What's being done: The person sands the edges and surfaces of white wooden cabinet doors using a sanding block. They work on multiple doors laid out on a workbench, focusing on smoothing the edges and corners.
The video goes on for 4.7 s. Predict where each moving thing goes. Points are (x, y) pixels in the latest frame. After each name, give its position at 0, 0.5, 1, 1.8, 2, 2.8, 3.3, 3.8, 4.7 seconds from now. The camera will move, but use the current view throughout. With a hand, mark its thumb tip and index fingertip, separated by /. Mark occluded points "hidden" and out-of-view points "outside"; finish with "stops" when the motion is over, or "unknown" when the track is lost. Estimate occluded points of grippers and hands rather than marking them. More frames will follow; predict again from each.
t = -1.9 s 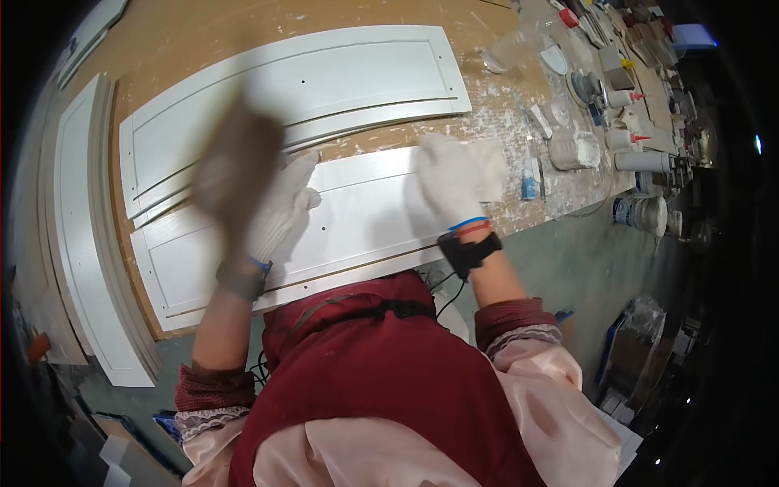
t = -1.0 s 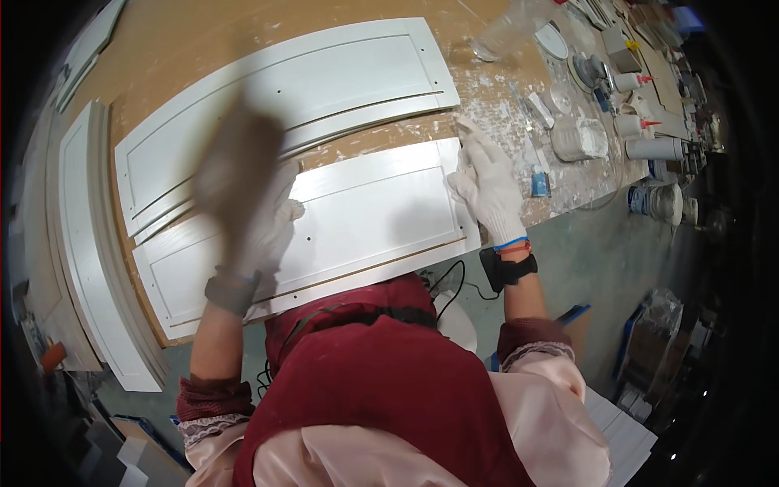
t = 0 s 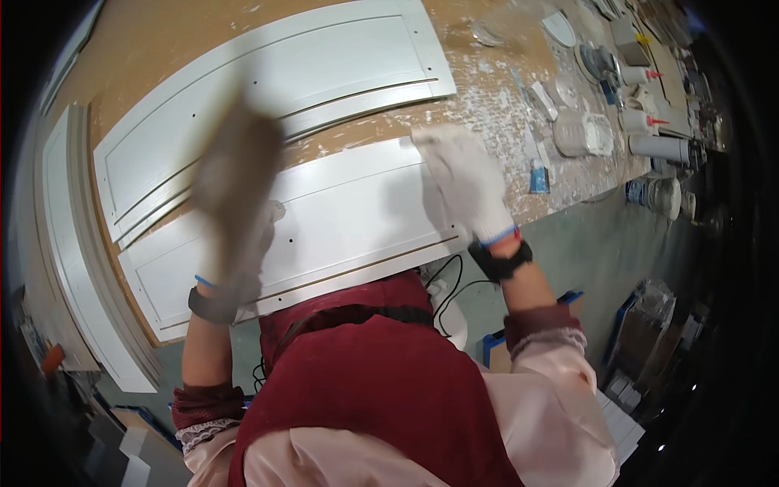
beige wiping cloth: (448, 149) (466, 255) (524, 151) (495, 116) stops
small blue sanding block: (538, 179) (538, 179) (536, 176) (534, 172) (508, 221) (492, 251) (490, 244) (490, 246) (490, 240)
left hand: (276, 219)/(272, 174) (275, 203)/(267, 159) (256, 238)/(239, 189) (263, 309)/(268, 272) (262, 301)/(266, 270) (258, 291)/(262, 269) (268, 297)/(268, 268) (273, 295)/(270, 270) (278, 301)/(259, 258)
right hand: (433, 153)/(425, 143) (464, 273)/(465, 262) (529, 147)/(530, 115) (527, 177)/(542, 167) (502, 233)/(513, 208) (486, 262)/(496, 238) (486, 255)/(496, 231) (485, 258)/(494, 234) (487, 246)/(498, 227)

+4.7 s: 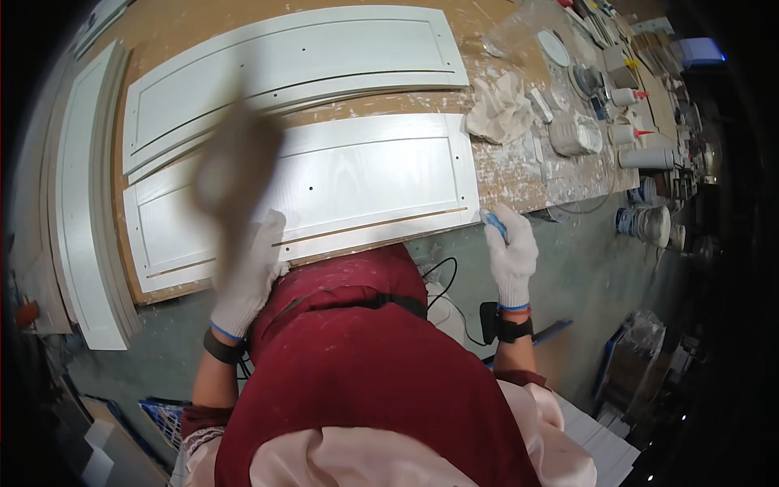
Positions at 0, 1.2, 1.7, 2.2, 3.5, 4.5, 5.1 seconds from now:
small blue sanding block: (494, 223) (494, 232) (491, 236) (436, 242) (334, 266) (256, 274) (252, 265)
left hand: (278, 270)/(269, 216) (275, 273)/(268, 218) (272, 277)/(259, 219) (215, 293)/(191, 245) (184, 289)/(148, 262) stops
right hand: (491, 229)/(501, 210) (490, 233)/(501, 219) (479, 234)/(492, 223) (427, 238)/(443, 228) (326, 271)/(329, 251) (251, 276)/(253, 260) (248, 268)/(247, 254)

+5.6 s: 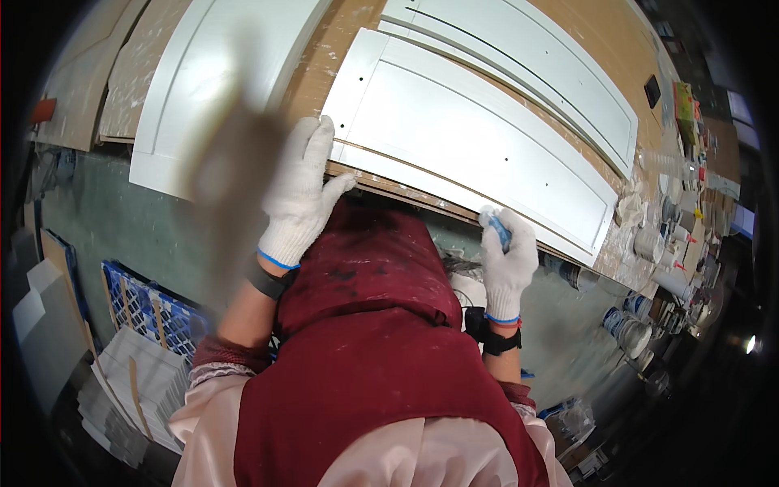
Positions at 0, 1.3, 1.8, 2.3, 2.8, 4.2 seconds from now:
small blue sanding block: (497, 228) (443, 200) (427, 188) (421, 186) (405, 178) (412, 182)
left hand: (348, 181)/(332, 121) (344, 178)/(333, 124) (345, 179)/(333, 123) (347, 178)/(335, 123) (343, 174)/(334, 124) (313, 163)/(313, 118)
right hand: (487, 224)/(500, 215) (431, 196)/(441, 182) (418, 185)/(426, 178) (411, 183)/(418, 175) (390, 174)/(400, 169) (397, 180)/(405, 166)

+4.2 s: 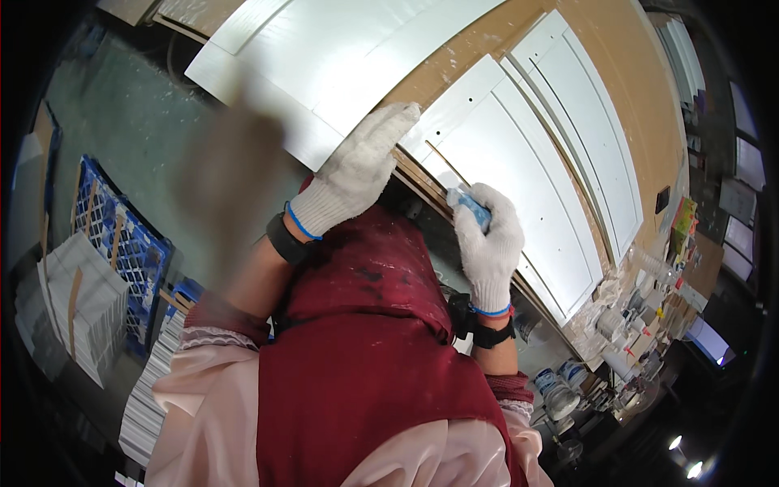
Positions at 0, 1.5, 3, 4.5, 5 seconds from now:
white cabinet door panel: (533, 209) (533, 209) (513, 234) (507, 235) (516, 228)
small blue sanding block: (471, 208) (477, 233) (593, 283) (592, 287) (585, 289)
left hand: (387, 150)/(413, 109) (384, 164)/(402, 122) (466, 235)/(494, 234) (459, 238)/(489, 228) (474, 247)/(505, 240)
right hand: (460, 200)/(470, 192) (469, 231)/(475, 224) (590, 285)/(599, 276) (589, 287)/(600, 277) (583, 291)/(594, 281)

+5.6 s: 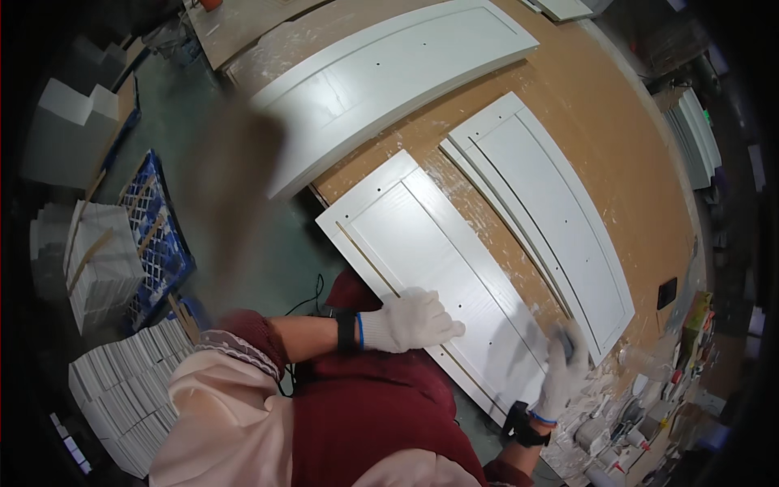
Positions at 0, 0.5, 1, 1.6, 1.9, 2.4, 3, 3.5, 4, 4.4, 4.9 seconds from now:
white cabinet door panel: (469, 310) (460, 307) (465, 317) (469, 316) (469, 317) (472, 315) (473, 311) (456, 310) (476, 303) (485, 302) (477, 322)
small blue sanding block: (565, 345) (449, 180) (451, 184) (451, 179) (442, 169) (439, 162) (445, 157) (439, 152) (477, 178) (606, 431) (511, 458)
left hand: (440, 331)/(454, 328) (457, 351)/(463, 342) (463, 354)/(466, 350) (464, 354)/(464, 353) (464, 356)/(465, 354) (465, 357)/(465, 352) (461, 360)/(462, 355) (454, 353)/(461, 346) (468, 339)/(464, 336) (469, 326)/(483, 315) (481, 316)/(479, 307)
right hand: (555, 341)/(566, 327) (437, 178)/(453, 164) (444, 185)/(456, 172) (440, 179)/(453, 166) (429, 169)/(443, 159) (427, 161)/(441, 147) (431, 153)/(448, 144) (430, 146)/(439, 141) (462, 183)/(473, 163) (597, 433)/(617, 412) (505, 458)/(518, 448)

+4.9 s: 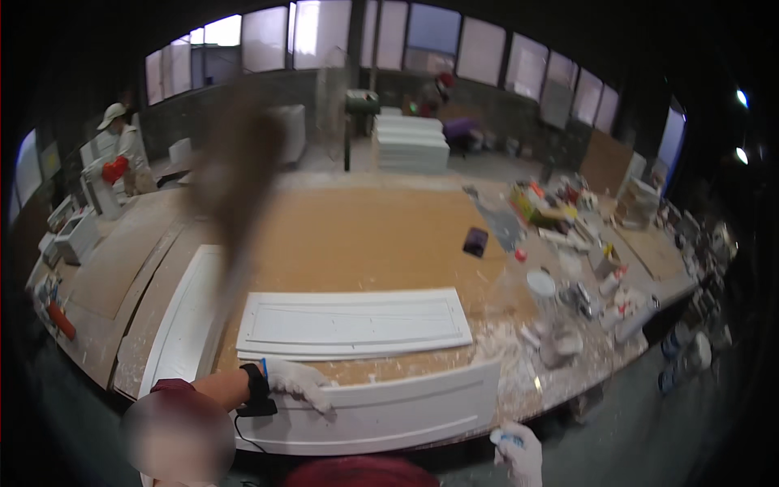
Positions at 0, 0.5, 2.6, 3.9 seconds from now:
small blue sanding block: (509, 438) (501, 432) (475, 352) (491, 364)
left hand: (326, 411)/(331, 409) (332, 390)/(324, 371) (371, 391)/(370, 369) (374, 391)/(371, 367)
right hand: (502, 445)/(503, 430) (496, 431)/(504, 420) (471, 354)/(470, 344) (486, 369)/(488, 356)

